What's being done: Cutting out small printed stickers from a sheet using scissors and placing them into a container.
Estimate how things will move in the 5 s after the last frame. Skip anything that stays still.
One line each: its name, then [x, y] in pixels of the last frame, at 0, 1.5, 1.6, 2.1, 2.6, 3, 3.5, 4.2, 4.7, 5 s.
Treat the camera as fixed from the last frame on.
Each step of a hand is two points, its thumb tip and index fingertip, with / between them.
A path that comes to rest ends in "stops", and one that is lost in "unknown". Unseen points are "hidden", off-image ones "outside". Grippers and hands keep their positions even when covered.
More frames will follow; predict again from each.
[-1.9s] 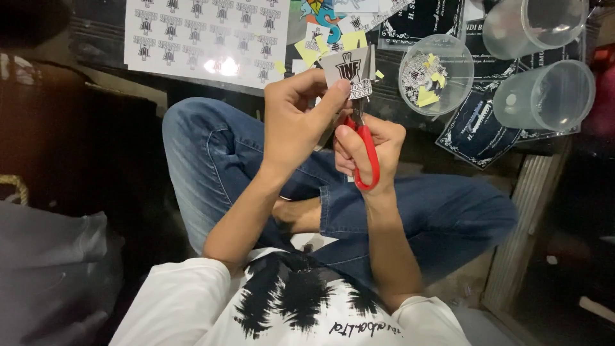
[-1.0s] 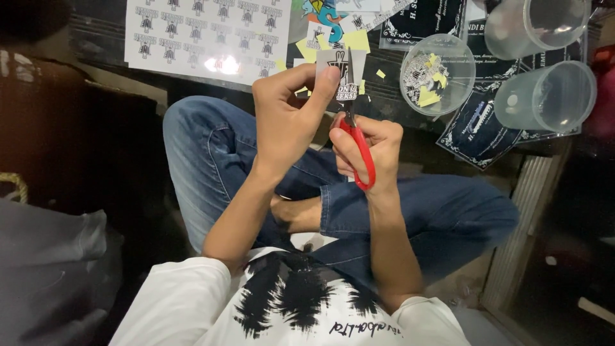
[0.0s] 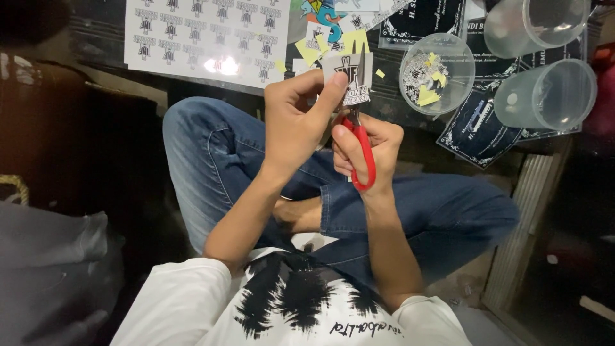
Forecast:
small printed sticker piece: [348, 78] [359, 86] [354, 85] [336, 89] [335, 89] [333, 92] [338, 93] stops
left hand: [339, 79]/[348, 92] [347, 88]/[351, 91] [339, 84]/[342, 83] [332, 75]/[337, 75] [331, 77]/[336, 73] [330, 81]/[333, 76] [336, 81]/[340, 77] stops
right hand: [338, 123]/[339, 149] [340, 129]/[335, 134] [340, 130]/[339, 136] [333, 136]/[330, 134] [332, 137]/[329, 138] [335, 140]/[336, 147] [333, 135]/[330, 136] [331, 133]/[330, 143] [329, 132]/[329, 145] [329, 132]/[329, 140]

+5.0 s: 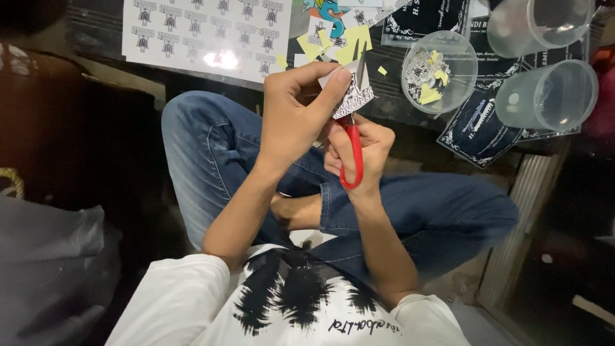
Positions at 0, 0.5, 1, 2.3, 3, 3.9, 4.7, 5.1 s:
red-handled scissors: [352, 122] [363, 109] [422, 89] [355, 122] [364, 125] [364, 120] stops
small printed sticker piece: [349, 89] [344, 83] [364, 97] [337, 74] [344, 80] stops
left hand: [344, 82]/[349, 75] [345, 72]/[346, 70] [364, 81]/[360, 70] [341, 70]/[344, 75] [359, 75]/[356, 82] [352, 72]/[351, 76] [354, 71]/[351, 75] [356, 76]/[352, 87]
right hand: [333, 129]/[333, 138] [345, 115]/[342, 119] [385, 91]/[399, 78] [336, 150]/[337, 108] [340, 146]/[344, 132] [342, 140]/[345, 127] [346, 137]/[346, 128] [347, 137]/[345, 118]

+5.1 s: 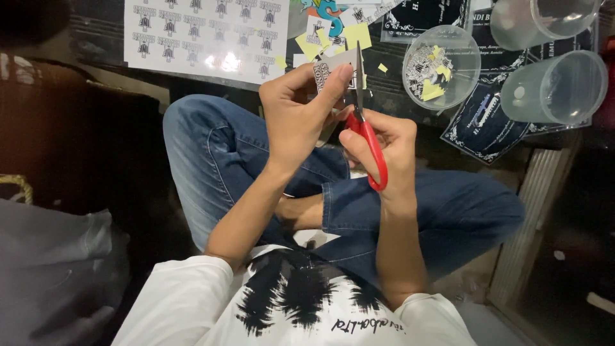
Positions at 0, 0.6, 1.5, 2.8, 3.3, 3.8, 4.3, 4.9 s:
red-handled scissors: [359, 115] [358, 119] [357, 120] [362, 118] [364, 121] [365, 121] stops
small printed sticker piece: [336, 76] [334, 78] [336, 79] [351, 98] [359, 101] [361, 101] [357, 103] [348, 110]
left hand: [347, 76]/[344, 87] [344, 80]/[340, 93] [344, 74]/[344, 81] [348, 80]/[350, 81] [353, 85]/[356, 84] [354, 87]/[356, 86] [353, 84]/[355, 82] [351, 89]/[351, 88]
right hand: [342, 137]/[340, 118] [343, 140]/[342, 118] [339, 135]/[340, 120] [343, 125]/[348, 147] [343, 124]/[347, 152] [345, 127]/[352, 155] [344, 126]/[352, 152] [353, 140]/[351, 132]

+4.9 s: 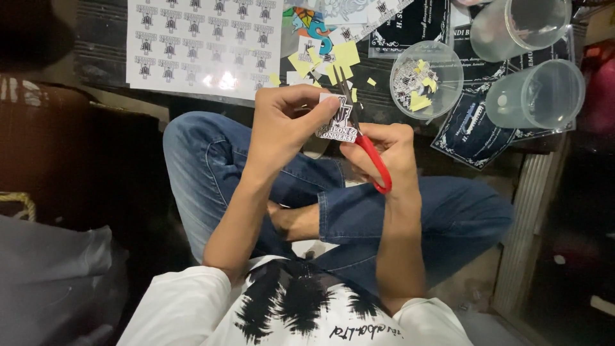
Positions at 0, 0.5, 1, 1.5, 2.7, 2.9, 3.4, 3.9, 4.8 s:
red-handled scissors: [357, 132] [391, 111] [406, 112] [353, 138] [353, 134] [356, 132] [348, 130] [349, 128] [405, 102]
small printed sticker piece: [336, 118] [338, 138] [349, 107] [323, 100] [327, 97] [331, 98] [321, 97] [325, 98] [342, 110]
left hand: [338, 99]/[339, 98] [340, 125]/[344, 124] [359, 107]/[363, 107] [336, 92]/[332, 118] [341, 95]/[342, 102] [344, 95]/[343, 99] [334, 91]/[334, 97] [341, 94]/[337, 97] [352, 116]/[354, 110]
right hand: [344, 147]/[343, 140] [356, 127]/[365, 110] [367, 108]/[385, 95] [326, 152]/[333, 144] [325, 144]/[334, 144] [329, 141]/[336, 143] [322, 141]/[328, 141] [326, 136]/[328, 135] [359, 116]/[388, 86]

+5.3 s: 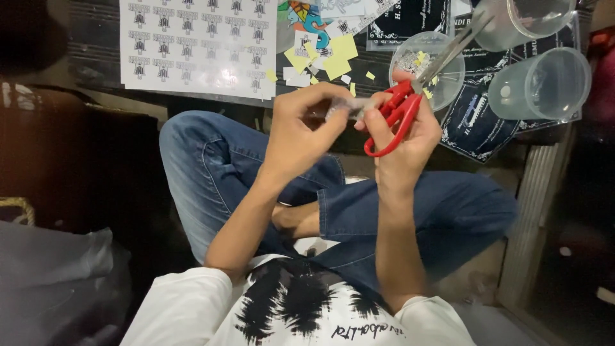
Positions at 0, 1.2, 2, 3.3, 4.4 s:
red-handled scissors: [414, 90] [349, 127] [348, 127] [349, 129] [344, 126]
small printed sticker piece: [352, 107] [321, 96] [318, 97] [317, 97] [313, 93]
left hand: [339, 112]/[352, 101] [325, 96]/[328, 85] [332, 93]/[336, 89] [329, 92]/[331, 88] [326, 86]/[330, 84]
right hand: [365, 106]/[395, 75] [321, 143]/[330, 142] [325, 139]/[327, 135] [328, 140]/[329, 132] [326, 134]/[328, 125]

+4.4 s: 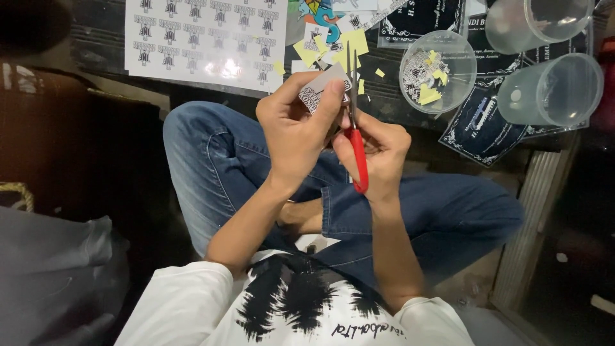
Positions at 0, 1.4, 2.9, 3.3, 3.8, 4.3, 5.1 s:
red-handled scissors: [353, 124] [353, 124] [355, 128] [356, 129] [356, 127] [349, 129] [394, 112]
small printed sticker piece: [325, 88] [322, 91] [322, 92] [322, 90] [324, 91] [323, 89] [351, 109]
left hand: [339, 81]/[343, 80] [344, 80]/[344, 91] [338, 85]/[340, 89] [337, 91]/[336, 86] [339, 93]/[337, 94] [338, 91]/[338, 89] [346, 119]/[351, 118]
right hand: [334, 131]/[337, 122] [338, 134]/[338, 122] [335, 137]/[338, 121] [345, 144]/[344, 128] [342, 145]/[340, 129] [334, 141]/[330, 139] [359, 122]/[373, 95]

